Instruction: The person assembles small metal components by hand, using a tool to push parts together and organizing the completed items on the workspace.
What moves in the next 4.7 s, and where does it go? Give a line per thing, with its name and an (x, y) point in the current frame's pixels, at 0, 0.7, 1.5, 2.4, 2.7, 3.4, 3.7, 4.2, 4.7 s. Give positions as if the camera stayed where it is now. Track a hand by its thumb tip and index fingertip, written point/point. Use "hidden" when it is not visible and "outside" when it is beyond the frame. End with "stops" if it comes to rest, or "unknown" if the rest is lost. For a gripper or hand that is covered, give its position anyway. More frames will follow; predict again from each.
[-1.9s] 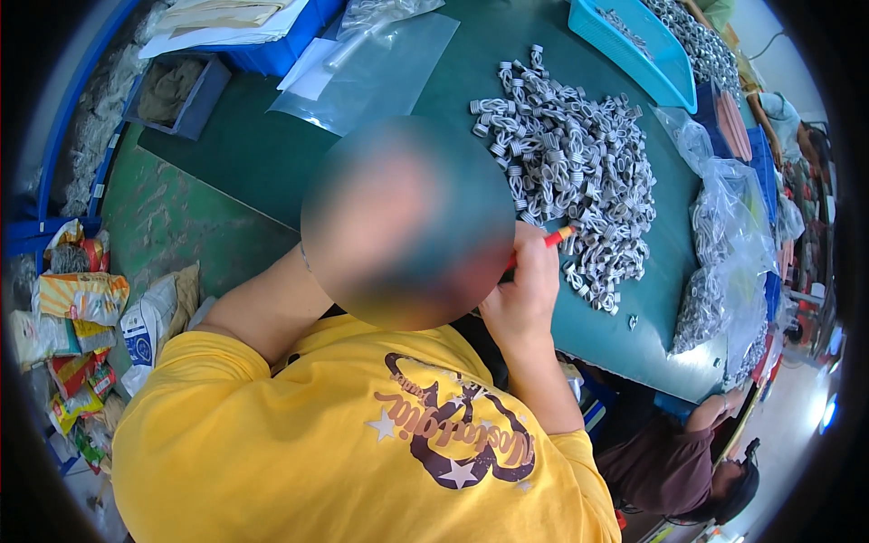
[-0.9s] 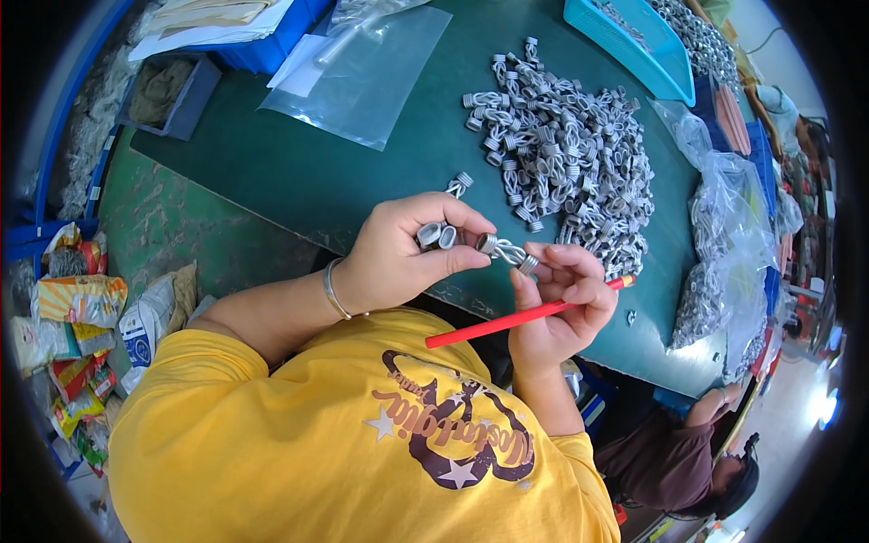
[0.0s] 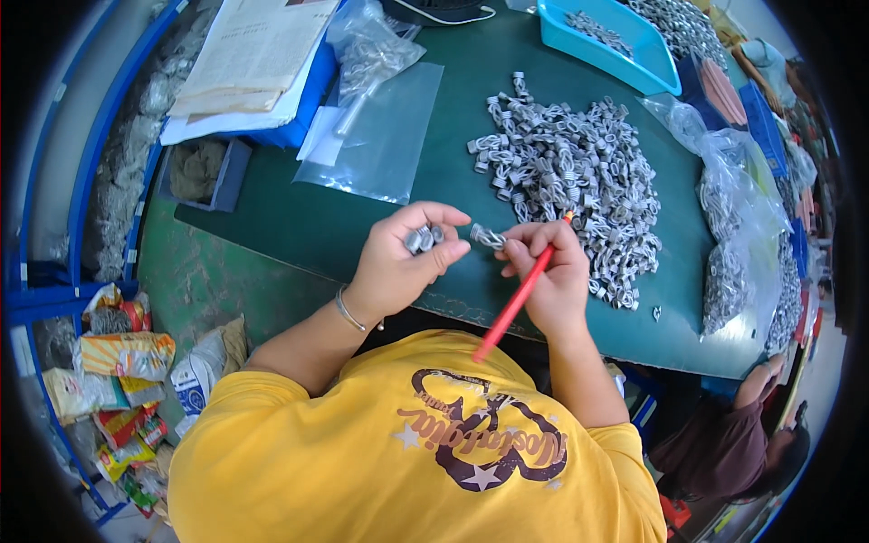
red pencil: (524, 289) (583, 314) (578, 233) (600, 285) (587, 292) (594, 243) (601, 268) (597, 274) (568, 222)
bunch of gray metal parts: (424, 239) (486, 244) (473, 210) (516, 217) (510, 228) (491, 191) (498, 200) (497, 204) (488, 209)
gray twisted metal part: (489, 238) (563, 257) hidden hidden hidden hidden hidden hidden hidden
gray twisted metal part: hidden hidden hidden (578, 229) (536, 226) hidden hidden hidden hidden
gray twisted metal part: hidden hidden hidden hidden hidden (569, 181) (556, 212) (569, 218) hidden
left hand: (460, 244)/(461, 222) (525, 266)/(529, 245) (511, 223)/(507, 215) (555, 241)/(557, 218) (533, 205)/(548, 206) (532, 201)/(528, 189) (543, 215)/(543, 196) (539, 214)/(543, 203) (514, 192)/(516, 191)
right hand: (511, 243)/(532, 249) (562, 280)/(599, 285) (584, 221)/(590, 214) (587, 248)/(622, 254) (556, 254)/(601, 264) (584, 192)/(609, 202) (576, 219)/(598, 222) (569, 242)/(623, 248) (575, 204)/(591, 207)

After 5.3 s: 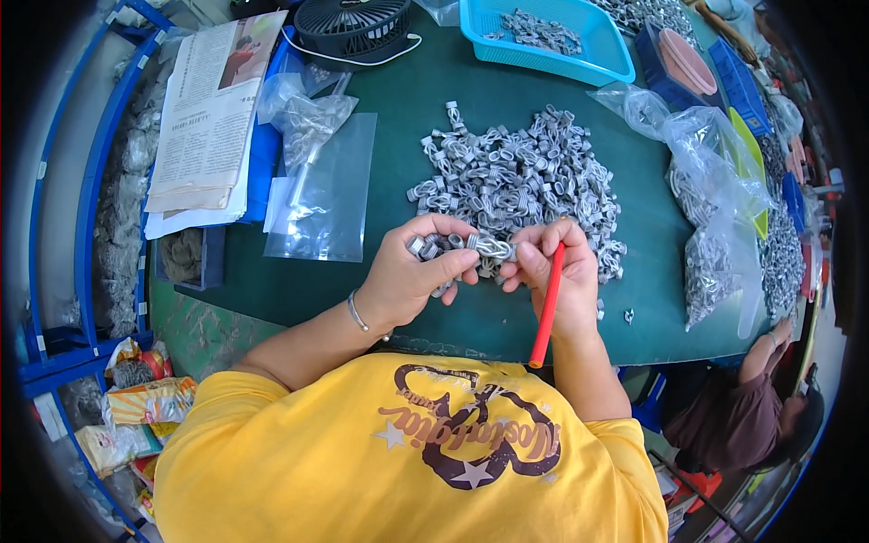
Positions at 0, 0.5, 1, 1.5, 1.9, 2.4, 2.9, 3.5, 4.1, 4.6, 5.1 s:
red pencil: (550, 299) (535, 305) (535, 313) (533, 312) (535, 313) (535, 314) (533, 256) (536, 292) (537, 306) (462, 283) (670, 326)
bunch of gray metal parts: (434, 247) (442, 265) (437, 265) (437, 267) (439, 271) (442, 271) (440, 276) (438, 248) (436, 259) (440, 269) (644, 295)
gray twisted metal part: (492, 247) (499, 262) (499, 267) (498, 268) (499, 269) (498, 269) hidden hidden hidden hidden hidden
left hand: (471, 256)/(471, 235) (479, 277)/(481, 253) (474, 271)/(479, 258) (475, 274)/(477, 264) (479, 287)/(475, 268) (479, 285)/(480, 265) (462, 258)/(471, 250) (475, 257)/(476, 237) (478, 269)/(477, 250) (400, 203)/(485, 229) (476, 246)/(492, 223)
right hand: (524, 248)/(548, 248) (517, 268)/(551, 266) (514, 275)/(554, 276) (514, 270)/(550, 274) (515, 273)/(553, 275) (510, 280)/(559, 277) (532, 220)/(548, 229) (516, 251)/(545, 256) (514, 277)/(563, 270) (435, 298)/(443, 265) (650, 284)/(663, 283)

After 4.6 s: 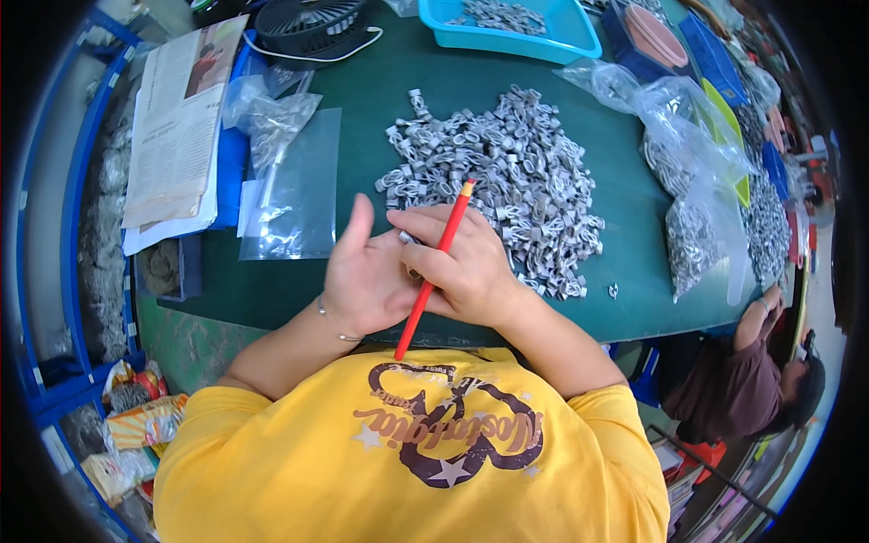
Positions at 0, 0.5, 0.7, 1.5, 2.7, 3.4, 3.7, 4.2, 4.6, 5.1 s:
red pencil: (434, 269) (655, 298) (659, 380) (586, 297) (533, 297) (533, 283) (552, 283) (530, 311) (499, 235) (528, 265)
bunch of gray metal parts: (411, 257) (626, 268) (648, 362) hidden hidden hidden hidden hidden hidden hidden
bunch of gray metal parts: hidden hidden hidden hidden hidden hidden hidden hidden (373, 223) (403, 243)
gray twisted metal part: hidden hidden hidden hidden (431, 237) (400, 239) (419, 257) (420, 237) hidden hidden
gray twisted metal part: hidden hidden hidden hidden (442, 302) (467, 265) (478, 258) (465, 254) hidden hidden
left hand: (366, 194)/(455, 213) (446, 231)/(461, 206) (454, 220)/(467, 195) (435, 199)/(442, 191) (427, 218)/(452, 219) (428, 245)/(431, 229) (452, 278)/(451, 249) (442, 242)/(453, 230) (409, 217)/(410, 222) (449, 250)/(445, 231)
right hand: (409, 287)/(413, 252) (631, 257)/(645, 254) (657, 352)/(667, 349) (572, 260)/(584, 261) (484, 282)/(519, 281) (496, 258)/(520, 264) (510, 251)/(532, 255) (479, 291)/(525, 295) (484, 228)/(492, 228) (496, 233)/(517, 233)

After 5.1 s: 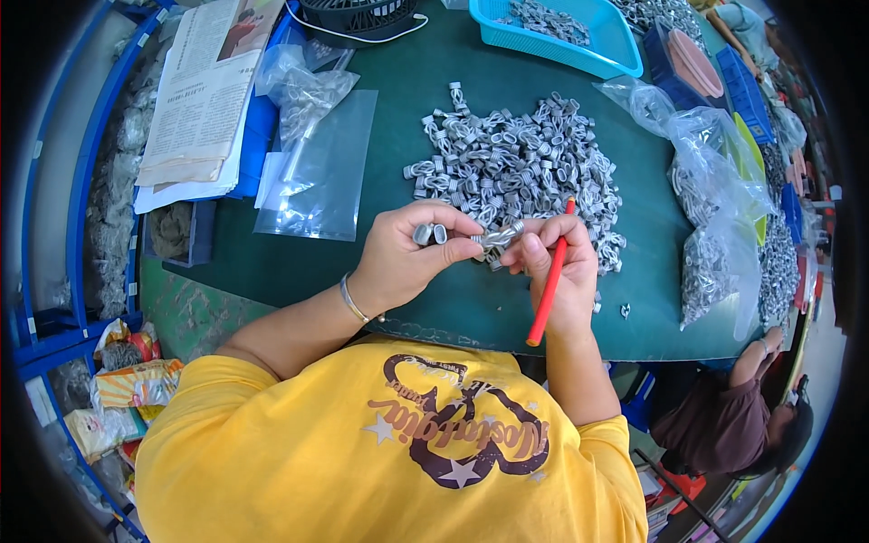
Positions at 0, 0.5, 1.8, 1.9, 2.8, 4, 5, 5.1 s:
red pencil: (553, 274) (549, 272) (539, 251) (544, 253) (536, 293) (552, 295) (540, 243) (523, 239)
bunch of gray metal parts: (430, 235) (446, 239) (408, 214) (415, 217) (439, 238) (438, 251) (407, 242) (407, 241)
gray twisted metal part: hidden hidden (489, 222) (494, 221) (489, 240) hidden hidden hidden
left hand: (476, 248)/(474, 229) (482, 257)/(478, 236) (451, 218)/(445, 214) (458, 227)/(451, 216) (474, 253)/(490, 232) (476, 268)/(478, 243) (435, 222)/(440, 211) (438, 223)/(441, 214)
right hand: (525, 238)/(545, 240) (521, 237)/(541, 239) (514, 221)/(535, 231) (520, 220)/(541, 230) (502, 263)/(534, 283) (513, 271)/(545, 273) (518, 234)/(535, 232) (510, 237)/(518, 229)

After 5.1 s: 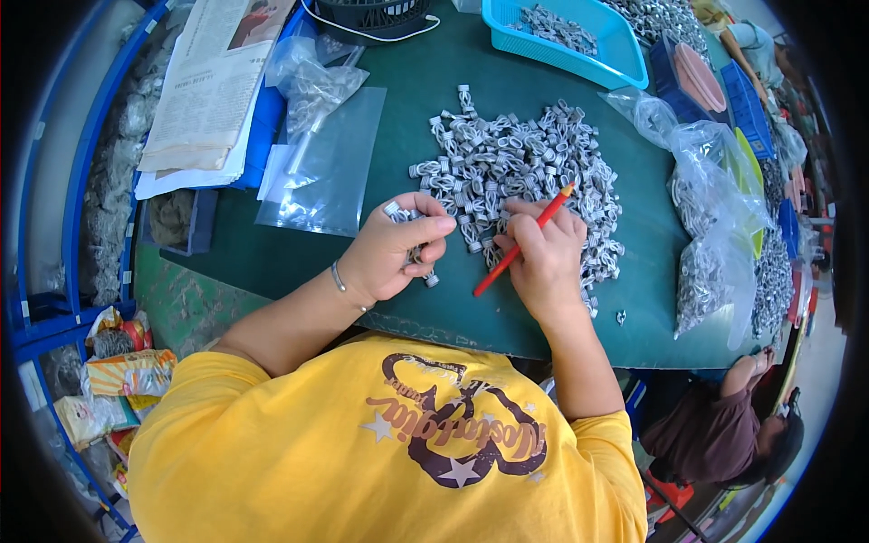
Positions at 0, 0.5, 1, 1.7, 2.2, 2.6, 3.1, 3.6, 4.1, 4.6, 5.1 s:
red pencil: (524, 242) (546, 269) (547, 283) (519, 276) (556, 288) (547, 291) (541, 295) (545, 319) (524, 287) (546, 301) (554, 298)
bunch of gray metal parts: (410, 239) (446, 250) (437, 252) (418, 245) (443, 253) (441, 254) (441, 253) (443, 268) (420, 240) (432, 250) (432, 248)
gray twisted metal part: hidden hidden hidden hidden (504, 251) (497, 263) (497, 263) (470, 265) hidden hidden hidden
left hand: (441, 223)/(444, 214) (480, 267)/(485, 228) (482, 267)/(486, 238) (442, 213)/(448, 216) (483, 276)/(485, 241) (482, 273)/(483, 246) (484, 274)/(487, 246) (469, 234)/(487, 237) (460, 252)/(459, 236) (473, 271)/(475, 247) (477, 267)/(483, 245)
right hand: (511, 240)/(519, 232) (520, 239)/(546, 250) (510, 261)/(546, 260) (519, 276)/(517, 272) (527, 258)/(555, 262) (521, 262)/(542, 267) (512, 272)/(540, 273) (498, 286)/(539, 294) (506, 272)/(520, 280) (519, 267)/(541, 275) (513, 275)/(564, 280)

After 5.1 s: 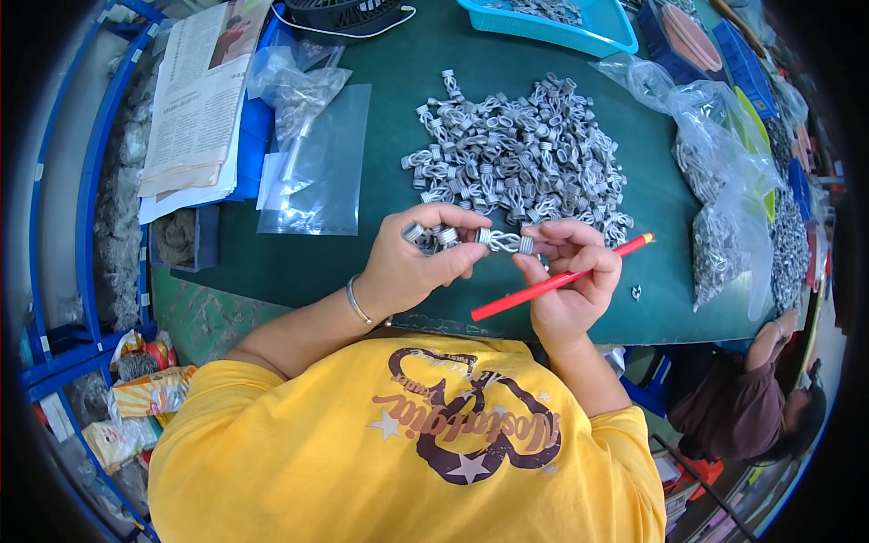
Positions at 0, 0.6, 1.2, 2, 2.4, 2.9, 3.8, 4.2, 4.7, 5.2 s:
red pencil: (561, 280) (491, 268) (625, 404) (552, 307) (567, 312) (584, 308) (580, 299) (582, 308) (581, 280) (573, 292)
bunch of gray metal parts: (430, 238) (562, 347) (618, 396) hidden hidden hidden hidden hidden hidden hidden
gray twisted metal part: hidden hidden (443, 269) (505, 278) (514, 265) (474, 243) (477, 256) stops
gray twisted metal part: hidden hidden hidden hidden hidden hidden (535, 266) (496, 263) hidden hidden
gray twisted metal part: hidden hidden hidden hidden hidden hidden hidden (574, 283) (536, 250) (527, 266)
left hand: (479, 253)/(484, 230) (410, 186)/(508, 233) (436, 276)/(453, 264) (476, 282)/(489, 254) (485, 262)/(495, 240) (504, 258)/(494, 253) (515, 282)/(519, 256) (499, 241)/(510, 236) (514, 264)/(516, 247) (509, 276)/(506, 252)
right hand: (517, 259)/(570, 259) (460, 254)/(468, 238) (615, 388)/(629, 384) (529, 282)/(555, 283) (511, 292)/(563, 298) (572, 298)/(584, 301) (549, 277)/(579, 281) (543, 277)/(572, 289) (549, 250)/(574, 264) (549, 266)/(573, 266)

